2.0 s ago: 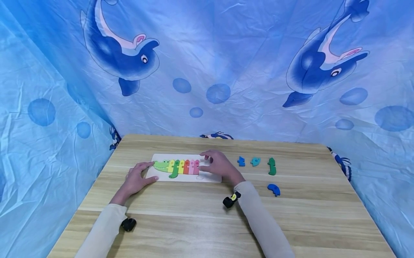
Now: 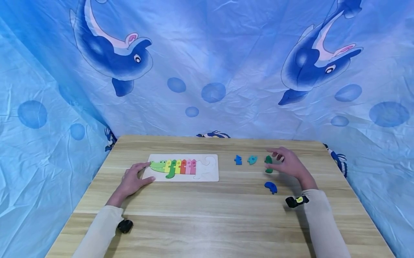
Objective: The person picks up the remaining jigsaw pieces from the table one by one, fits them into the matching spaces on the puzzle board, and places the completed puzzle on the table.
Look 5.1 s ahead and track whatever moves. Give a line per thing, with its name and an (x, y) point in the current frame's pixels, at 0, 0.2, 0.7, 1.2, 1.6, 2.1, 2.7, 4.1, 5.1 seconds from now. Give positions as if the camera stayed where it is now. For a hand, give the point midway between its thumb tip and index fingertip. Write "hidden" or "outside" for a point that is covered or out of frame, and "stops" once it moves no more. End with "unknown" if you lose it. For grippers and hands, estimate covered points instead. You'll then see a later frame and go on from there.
dark green leg puzzle piece: (268, 163) (268, 163) (268, 163) (269, 163) (269, 164) (269, 164) (269, 161) (242, 155) (222, 156)
right hand: (264, 159) (266, 161) (267, 163) (267, 164) (266, 165) (267, 164) (265, 162) (238, 156) (217, 158)

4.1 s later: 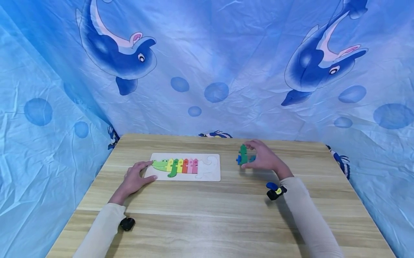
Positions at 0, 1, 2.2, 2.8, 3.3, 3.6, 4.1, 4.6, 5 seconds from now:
dark green leg puzzle piece: (244, 156) (224, 156) (205, 162) (201, 166) stops
right hand: (240, 156) (219, 157) (200, 163) (196, 167) stops

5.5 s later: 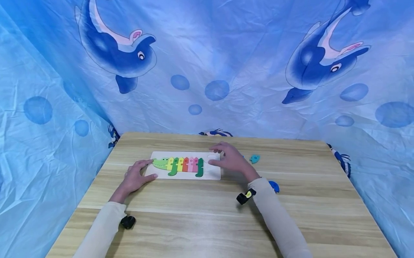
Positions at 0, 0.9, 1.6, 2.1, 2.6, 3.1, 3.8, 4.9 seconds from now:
small blue puzzle piece: (240, 158) (240, 158) (240, 158) (240, 158) (240, 159) (241, 158) (237, 158) (218, 159)
right hand: (205, 156) (235, 153) (239, 159) (238, 161) (237, 161) (238, 161) (234, 160) (214, 162)

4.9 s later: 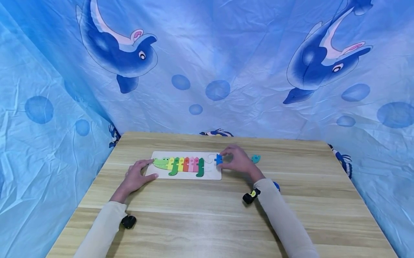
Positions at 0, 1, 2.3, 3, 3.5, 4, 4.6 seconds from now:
small blue puzzle piece: (219, 159) (209, 162) (207, 165) stops
right hand: (215, 162) (205, 166) (203, 169) (203, 167) (214, 158) (233, 152) (248, 155)

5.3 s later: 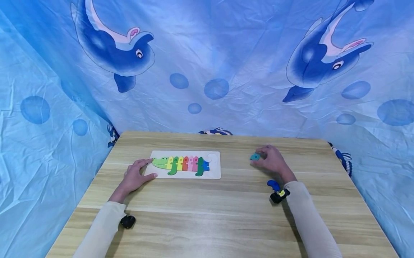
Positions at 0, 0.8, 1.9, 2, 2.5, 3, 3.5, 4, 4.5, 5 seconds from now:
teal puzzle piece: (255, 157) (255, 158) (252, 157) (251, 156) (243, 154) (234, 154) (223, 157) (216, 159) (214, 162) (212, 163)
right hand: (251, 157) (251, 159) (247, 159) (246, 159) (238, 157) (228, 159) (217, 159) (210, 162) (208, 164) (207, 166)

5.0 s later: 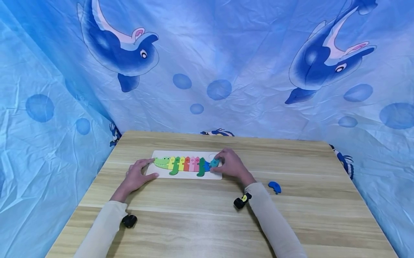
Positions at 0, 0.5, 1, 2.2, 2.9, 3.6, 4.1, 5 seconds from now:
right hand: (208, 166) (208, 167) (208, 167) (227, 157) (252, 161) (267, 174) (273, 184) (274, 190)

